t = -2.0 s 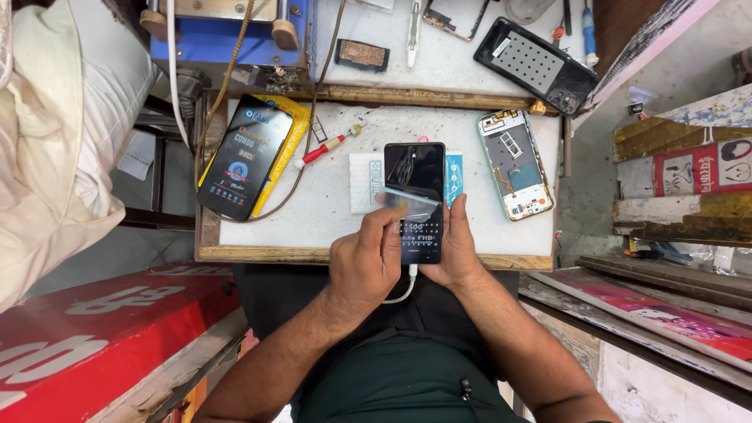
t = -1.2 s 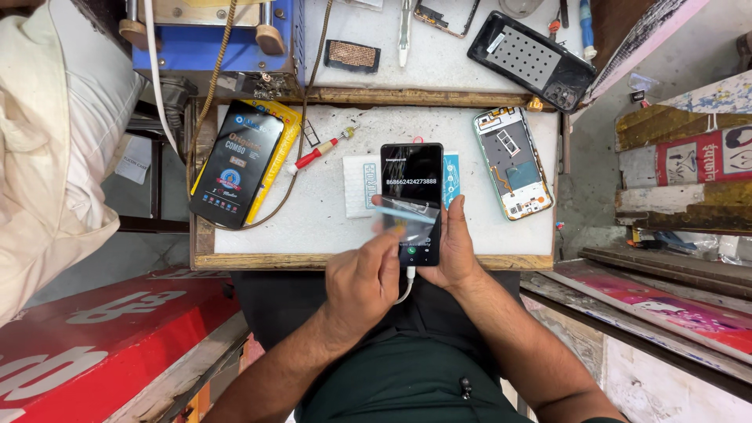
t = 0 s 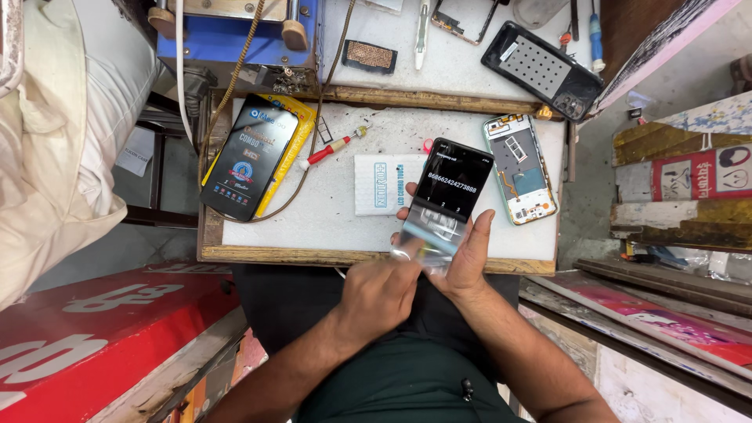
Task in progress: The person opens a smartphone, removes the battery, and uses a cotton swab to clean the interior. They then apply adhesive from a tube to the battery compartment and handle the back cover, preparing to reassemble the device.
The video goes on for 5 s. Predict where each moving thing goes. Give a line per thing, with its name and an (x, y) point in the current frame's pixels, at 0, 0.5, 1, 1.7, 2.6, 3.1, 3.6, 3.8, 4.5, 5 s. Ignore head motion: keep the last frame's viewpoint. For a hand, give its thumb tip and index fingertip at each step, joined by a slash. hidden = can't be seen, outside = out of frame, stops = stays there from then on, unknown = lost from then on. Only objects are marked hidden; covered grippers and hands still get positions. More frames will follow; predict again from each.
black smartphone: (444, 206) (441, 201) (441, 200) (438, 201) (438, 200) (437, 200) (437, 198) (437, 198) (421, 204) (420, 210)
orange-backed display panel: (444, 206) (441, 201) (441, 200) (438, 201) (438, 200) (437, 200) (437, 198) (437, 198) (421, 204) (410, 210)
clear printed screen film: (430, 236) (430, 221) (435, 222) (432, 224) (430, 234) (430, 233) (424, 231) (425, 231) (421, 204) (410, 210)
white charging cable: (341, 274) (341, 273) (346, 277) (341, 276) (346, 284) (348, 283) (339, 279) (341, 278) (408, 274) (393, 313)
left hand: (413, 272)/(412, 261) (417, 250)/(414, 239) (429, 249)/(433, 242) (423, 247)/(427, 238) (430, 269)/(430, 254) (428, 267)/(429, 253) (415, 264)/(413, 257) (417, 267)/(415, 257) (406, 251)/(397, 218) (421, 258)/(395, 196)
right hand: (498, 210)/(431, 179) (492, 207)/(421, 182) (487, 206)/(419, 186) (488, 203)/(417, 188) (484, 200)/(420, 178) (484, 200)/(421, 180) (486, 196)/(421, 177) (486, 198)/(422, 176) (469, 203)/(405, 184) (426, 222)/(424, 181)

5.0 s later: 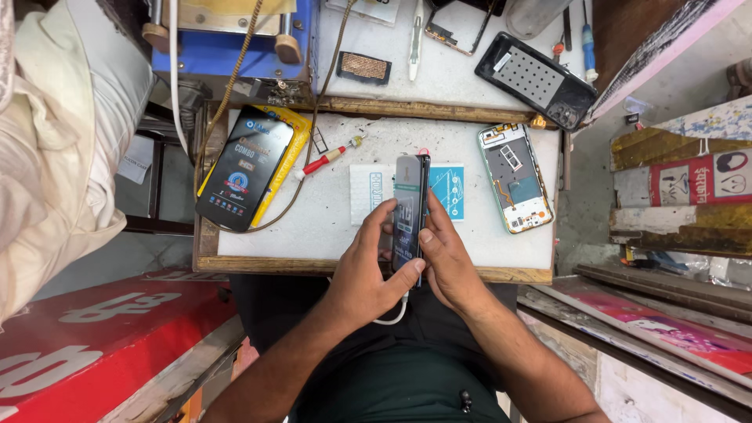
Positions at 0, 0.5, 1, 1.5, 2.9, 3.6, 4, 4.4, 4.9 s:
black smartphone: (417, 219) (422, 221) (426, 220) (410, 227) (437, 224) (430, 224) (429, 207) (434, 204) (420, 234)
orange-backed display panel: (407, 219) (411, 220) (408, 219) (394, 224) (408, 228) (430, 224) (429, 207) (434, 204) (420, 234)
clear printed screen film: (407, 219) (410, 220) (407, 219) (392, 224) (408, 228) (430, 224) (429, 207) (434, 204) (420, 234)
white charging cable: (390, 322) (394, 322) (394, 318) (388, 322) (329, 283) (409, 333) (414, 279) (407, 275) (405, 330)
left hand: (418, 267)/(391, 204) (417, 274)/(381, 195) (413, 275)/(376, 196) (396, 280)/(374, 204) (421, 296)/(394, 219) (418, 292)/(389, 233) (419, 289)/(411, 278) (418, 274)/(407, 269) (364, 279)/(343, 233)
right hand: (423, 231)/(421, 189) (424, 235)/(428, 190) (431, 237)/(432, 190) (411, 243)/(421, 188) (471, 226)/(415, 201) (464, 220)/(406, 208) (472, 204)/(409, 185) (476, 207)/(414, 182) (475, 217)/(392, 226)

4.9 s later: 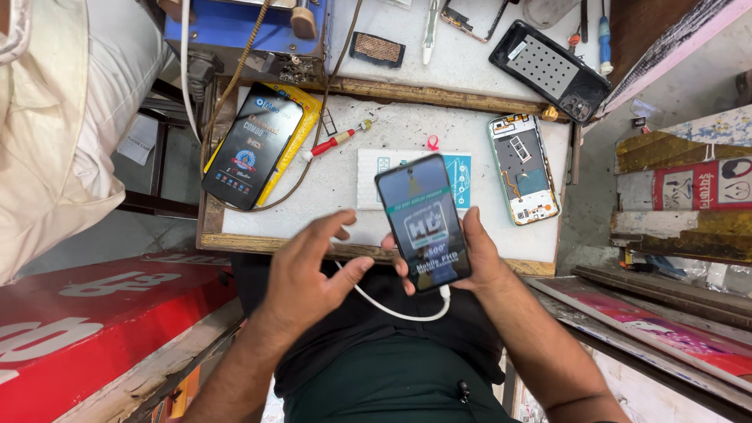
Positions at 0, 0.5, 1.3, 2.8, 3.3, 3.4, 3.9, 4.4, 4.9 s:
black smartphone: (424, 223) (421, 251) (450, 255) (410, 188) (404, 189) (404, 188) (407, 189) (404, 190) (390, 192)
orange-backed display panel: (424, 223) (421, 251) (450, 256) (411, 188) (475, 189) (485, 191) (523, 197) (525, 186) (500, 190)
clear printed screen film: (424, 223) (421, 250) (450, 254) (409, 188) hidden hidden hidden hidden hidden
white charging cable: (405, 317) (406, 332) (450, 330) (409, 272) (398, 269) stops
left hand: (366, 265)/(347, 218) (370, 290)/(357, 292) (407, 293)/(423, 236) (388, 221)/(414, 152) (369, 202)/(361, 159) (375, 208)/(370, 167) (376, 224)/(385, 168) (369, 224)/(380, 165) (356, 225)/(366, 162)
right hand: (480, 208)/(396, 214) (481, 237)/(390, 246) (471, 221)/(423, 242) (419, 222)/(421, 145) (454, 225)/(503, 135) (463, 225)/(519, 139) (494, 229)/(533, 154) (514, 221)/(558, 142) (574, 176)/(572, 148)

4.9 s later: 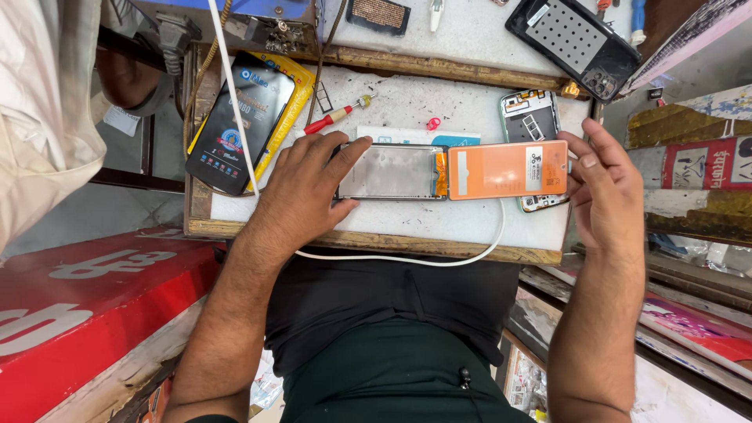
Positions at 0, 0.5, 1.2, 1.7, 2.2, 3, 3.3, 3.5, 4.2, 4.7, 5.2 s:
thin metal blade: hidden hidden hidden hidden hidden hidden hidden hidden (252, 66) (272, 124) (297, 153)
left hand: (354, 205)/(366, 139) (296, 181)/(291, 151) (349, 146)/(337, 144) (363, 144)/(342, 136) (387, 144)/(356, 130) (265, 120)/(260, 110) (260, 80)/(249, 60) (275, 43)/(254, 28) (268, 46)/(257, 50) (287, 117)/(286, 100) (310, 159)/(301, 145)
right hand: (587, 156)/(587, 125) (550, 160)/(566, 131) (370, 247)/(370, 197) (368, 243)/(371, 192) (368, 242)/(372, 192) (365, 234)/(367, 190) (400, 198)/(403, 160) (406, 200)/(411, 160) (390, 218)/(407, 165) (394, 220)/(411, 168) (391, 227)/(411, 168)

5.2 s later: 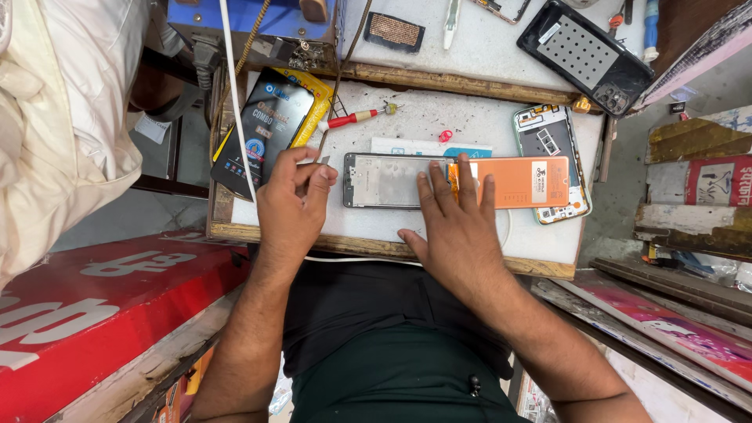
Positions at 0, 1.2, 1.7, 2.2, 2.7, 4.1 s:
thin metal blade: (314, 162) hidden (419, 160) (405, 159) hidden hidden
left hand: (326, 168)/(318, 155) (421, 165)/(418, 160) (408, 156)/(406, 149) (386, 167)/(386, 161) (424, 162)/(426, 157) (429, 167)/(426, 164)
right hand: (403, 236)/(423, 179) (371, 264)/(392, 230) (370, 261)/(385, 210) (368, 261)/(384, 209) (371, 260)/(385, 216) (370, 262)/(390, 227)

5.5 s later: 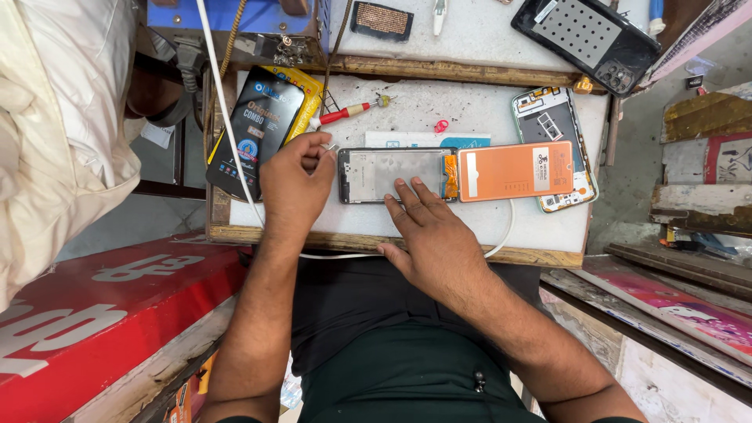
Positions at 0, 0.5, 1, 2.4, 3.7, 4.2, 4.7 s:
black smartphone: (397, 175) (398, 176) (398, 177) (397, 175) (415, 172) stops
thin metal blade: (329, 149) hidden hidden (329, 160) (372, 144) stops
left hand: (331, 152)/(330, 141) (334, 156)/(331, 155) (337, 156)/(335, 154) (327, 161)/(327, 153) (387, 207)/(355, 153) stops
right hand: (382, 251)/(392, 198) (381, 253)/(391, 200) (380, 255)/(391, 201) (382, 251)/(392, 199) (376, 149)/(379, 139) (378, 151)/(377, 141) (370, 154)/(369, 144)

